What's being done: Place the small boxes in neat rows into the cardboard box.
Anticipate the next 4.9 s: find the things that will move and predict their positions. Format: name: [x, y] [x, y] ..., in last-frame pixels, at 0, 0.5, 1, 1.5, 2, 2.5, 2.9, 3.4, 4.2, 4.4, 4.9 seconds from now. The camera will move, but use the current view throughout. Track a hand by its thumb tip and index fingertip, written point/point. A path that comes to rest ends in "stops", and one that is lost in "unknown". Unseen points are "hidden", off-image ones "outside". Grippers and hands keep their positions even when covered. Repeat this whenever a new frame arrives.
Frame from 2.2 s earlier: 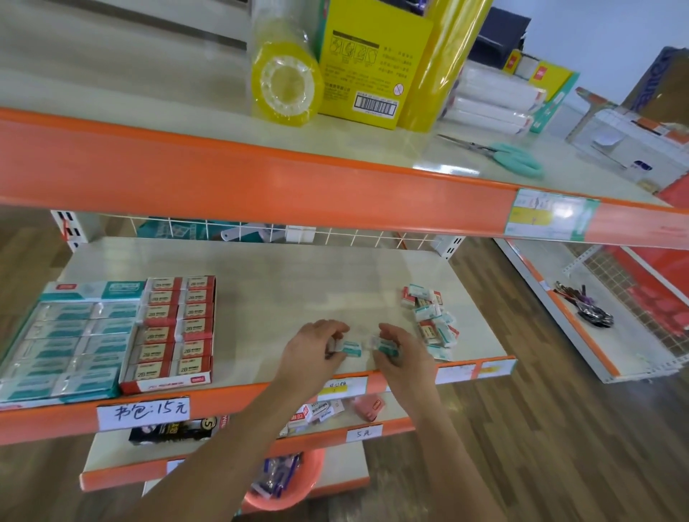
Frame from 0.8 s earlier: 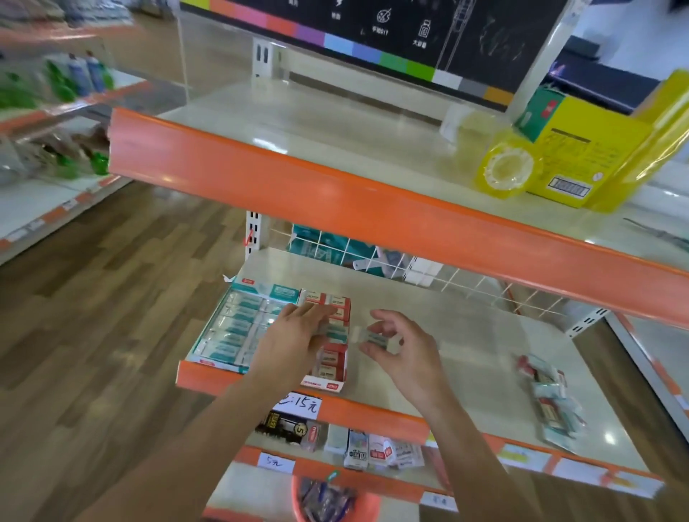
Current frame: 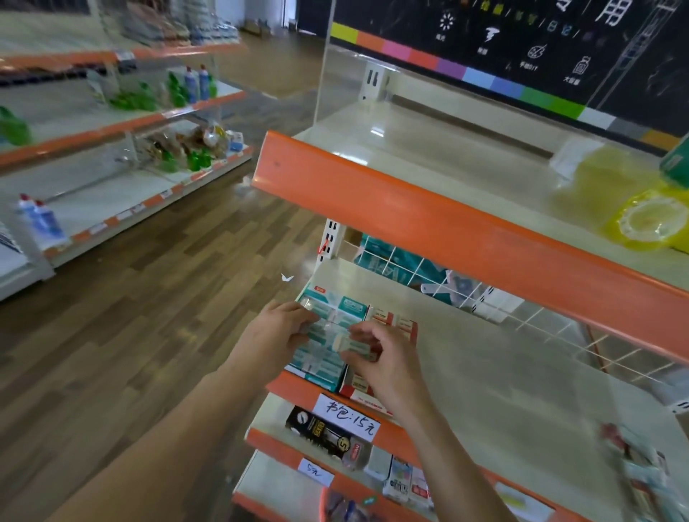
small teal and white box: [313, 329] [302, 338] [299, 337] [301, 340] [304, 342] hidden hidden hidden hidden hidden hidden
small teal and white box: [352, 346] [334, 349] [333, 349] [335, 353] [335, 355] hidden hidden hidden hidden hidden hidden
left hand: [309, 331]/[320, 313] [297, 335]/[311, 321] [299, 336]/[309, 324] [298, 335]/[307, 324] [297, 338]/[306, 322] [355, 340]/[366, 322] [463, 378]/[473, 363] [559, 433]/[565, 420] outside outside/[670, 520] [643, 516]/[656, 508]
right hand: [341, 354]/[348, 330] [322, 352]/[326, 337] [324, 351]/[324, 340] [327, 350]/[322, 343] [326, 348]/[323, 334] [373, 347]/[377, 327] [469, 400]/[474, 371] [558, 444]/[565, 418] outside/[684, 506] outside/[672, 509] outside

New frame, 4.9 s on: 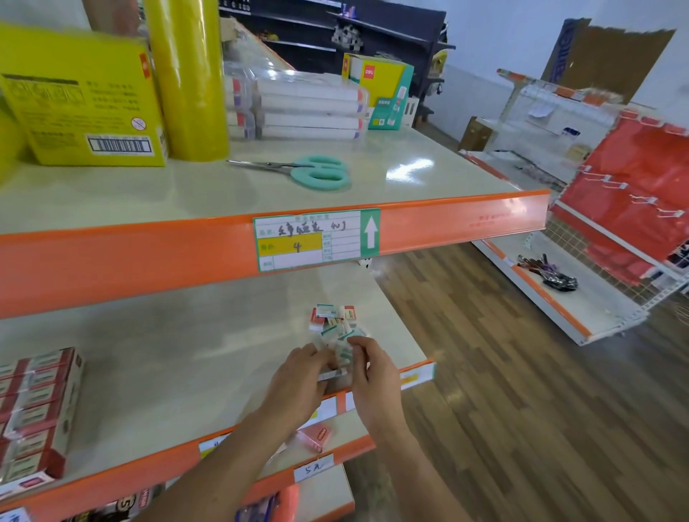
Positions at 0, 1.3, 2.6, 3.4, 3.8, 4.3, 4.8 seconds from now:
small teal and white box: [329, 375] [321, 373] [317, 368] [312, 368] stops
small teal and white box: [344, 353] [344, 364] [346, 362] [344, 364] stops
left hand: [330, 370]/[338, 356] [329, 380]/[323, 361] [318, 378]/[314, 376] [308, 375]/[311, 344] [307, 374]/[310, 344] [302, 373]/[311, 351] [306, 371]/[308, 350]
right hand: [358, 349]/[347, 343] [345, 371]/[343, 350] [347, 366]/[344, 349] [351, 373]/[346, 349] [354, 373]/[346, 348] [349, 365]/[344, 355] [335, 373]/[339, 347]

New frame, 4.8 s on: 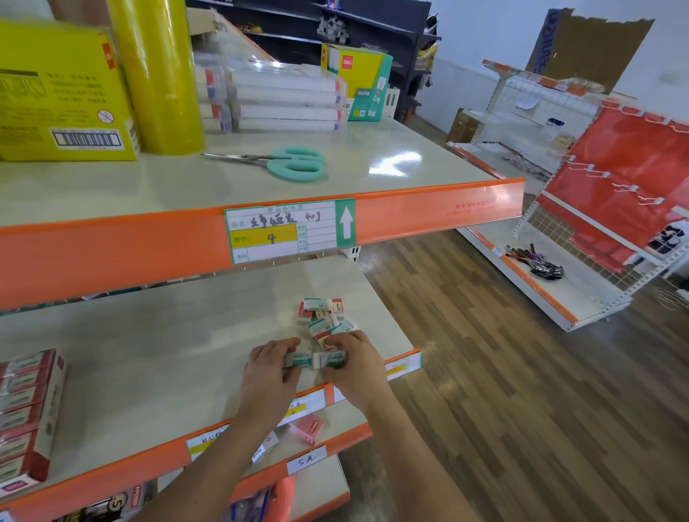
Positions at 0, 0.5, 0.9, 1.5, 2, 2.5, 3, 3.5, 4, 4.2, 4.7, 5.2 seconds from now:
small teal and white box: [299, 360] [303, 361] [298, 358] [297, 360] [302, 355] [297, 354] [281, 355] [228, 364] [155, 387] [118, 399] [5, 432] outside
small teal and white box: [329, 360] [335, 355] [328, 350] [323, 355] [329, 352] [330, 353] [324, 346] [277, 354] [208, 366] [174, 376] [82, 397] outside
left hand: [295, 365]/[296, 344] [281, 369]/[299, 350] [286, 367]/[295, 349] [287, 367]/[298, 357] [283, 366]/[297, 351] [290, 363]/[292, 335] [275, 363]/[278, 334] [222, 377]/[220, 348] [148, 395]/[146, 362] [111, 412]/[107, 376] outside outside
right hand: [323, 366]/[327, 340] [326, 348]/[327, 342] [335, 338]/[335, 337] [318, 359]/[325, 336] [328, 346]/[326, 338] [330, 358]/[329, 341] [319, 353]/[319, 334] [277, 359]/[268, 340] [206, 372]/[196, 350] [172, 383]/[161, 360] [83, 404]/[71, 385] outside

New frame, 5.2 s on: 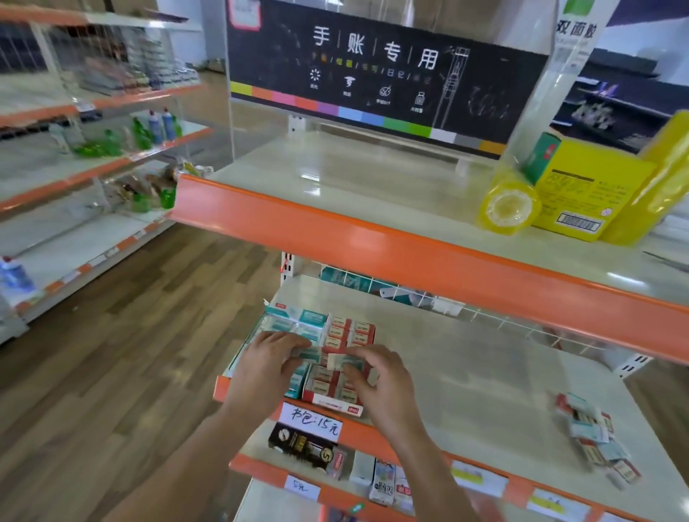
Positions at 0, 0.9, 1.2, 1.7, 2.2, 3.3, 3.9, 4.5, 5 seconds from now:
small teal and white box: [308, 353] [271, 344] [268, 348] hidden hidden hidden hidden hidden hidden
small teal and white box: [347, 362] [299, 347] [300, 353] hidden hidden hidden hidden hidden hidden
small red and white box: [593, 454] [593, 454] [593, 454] [593, 454] [593, 454] hidden hidden [573, 455] [571, 457]
small red and white box: [623, 473] [623, 473] [623, 473] [623, 473] [623, 473] [623, 473] [618, 474] [613, 475] [607, 477]
left hand: [297, 361]/[306, 345] [260, 343]/[276, 337] [257, 343]/[273, 340] [283, 338]/[290, 330] [365, 363]/[369, 358] [525, 445]/[533, 440] [598, 466]/[629, 455] [574, 465]/[582, 446] [575, 461]/[585, 440]
right hand: [345, 366]/[344, 351] [293, 348]/[298, 340] [293, 352]/[295, 347] [310, 347]/[309, 346] [391, 365]/[387, 359] [560, 445]/[562, 430] [628, 488]/[616, 460] [627, 489]/[625, 464] [621, 477]/[623, 461]

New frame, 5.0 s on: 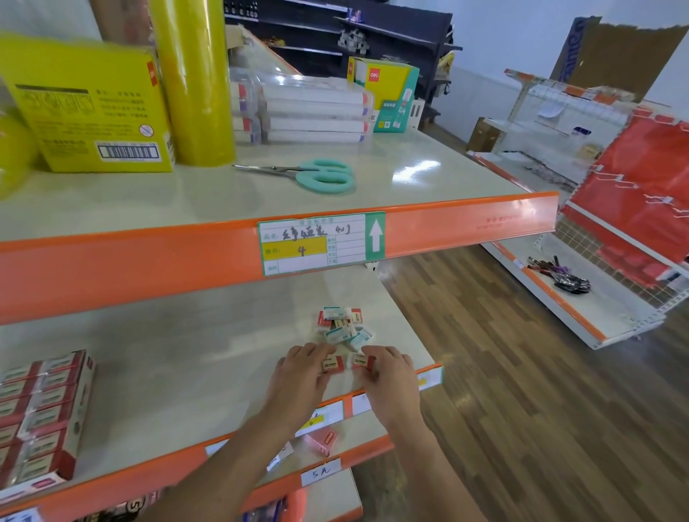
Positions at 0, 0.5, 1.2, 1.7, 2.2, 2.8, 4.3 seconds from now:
small red and white box: [333, 364] [317, 364] [260, 368] [206, 371] [141, 378] [58, 395] outside
small red and white box: [363, 362] [353, 359] [300, 361] [252, 361] [195, 363] [127, 377] [40, 436]
left hand: [329, 369]/[333, 345] [312, 368]/[320, 346] [254, 374]/[263, 350] [200, 376]/[210, 348] [134, 382]/[148, 352] [48, 403]/[66, 367] outside/[0, 421]
right hand: [363, 360]/[365, 345] [352, 360]/[357, 342] [293, 364]/[299, 344] [244, 369]/[249, 348] [185, 372]/[190, 351] [116, 387]/[122, 364] [22, 451]/[35, 435]

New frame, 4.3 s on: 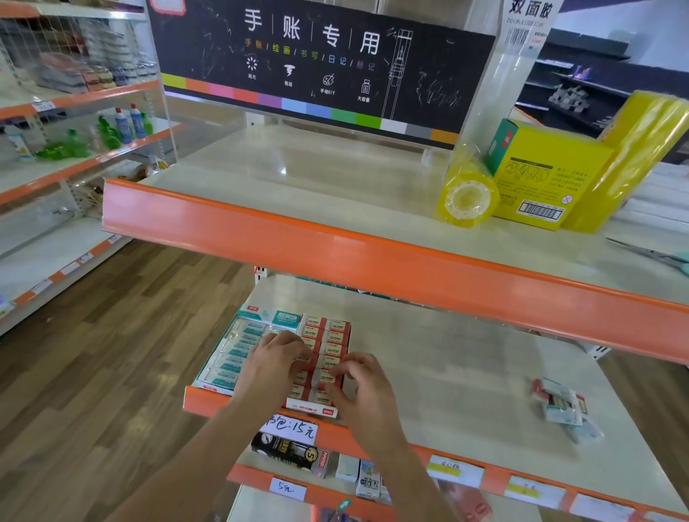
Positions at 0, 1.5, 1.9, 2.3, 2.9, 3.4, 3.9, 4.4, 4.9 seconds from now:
small teal and white box: [562, 414] [562, 414] [562, 414] [562, 414] [559, 427] [538, 430] [530, 421] [515, 426] [503, 427]
small teal and white box: [585, 432] [585, 432] [585, 432] [585, 432] [577, 435] [558, 443] [551, 439] [544, 435] [545, 437]
left hand: [302, 360]/[311, 352] [434, 377]/[446, 371] [481, 394]/[493, 386] [524, 417]/[536, 408] [564, 440]/[577, 414] [551, 443]/[548, 412] [548, 422]/[542, 408] [523, 432]/[524, 402] [508, 433]/[515, 406]
right hand: [325, 381]/[331, 374] [454, 394]/[457, 376] [494, 408]/[498, 391] [540, 425]/[542, 410] [576, 448]/[565, 426] [551, 446]/[559, 423] [586, 434]/[574, 419] [577, 439]/[568, 423] [558, 444]/[562, 420]

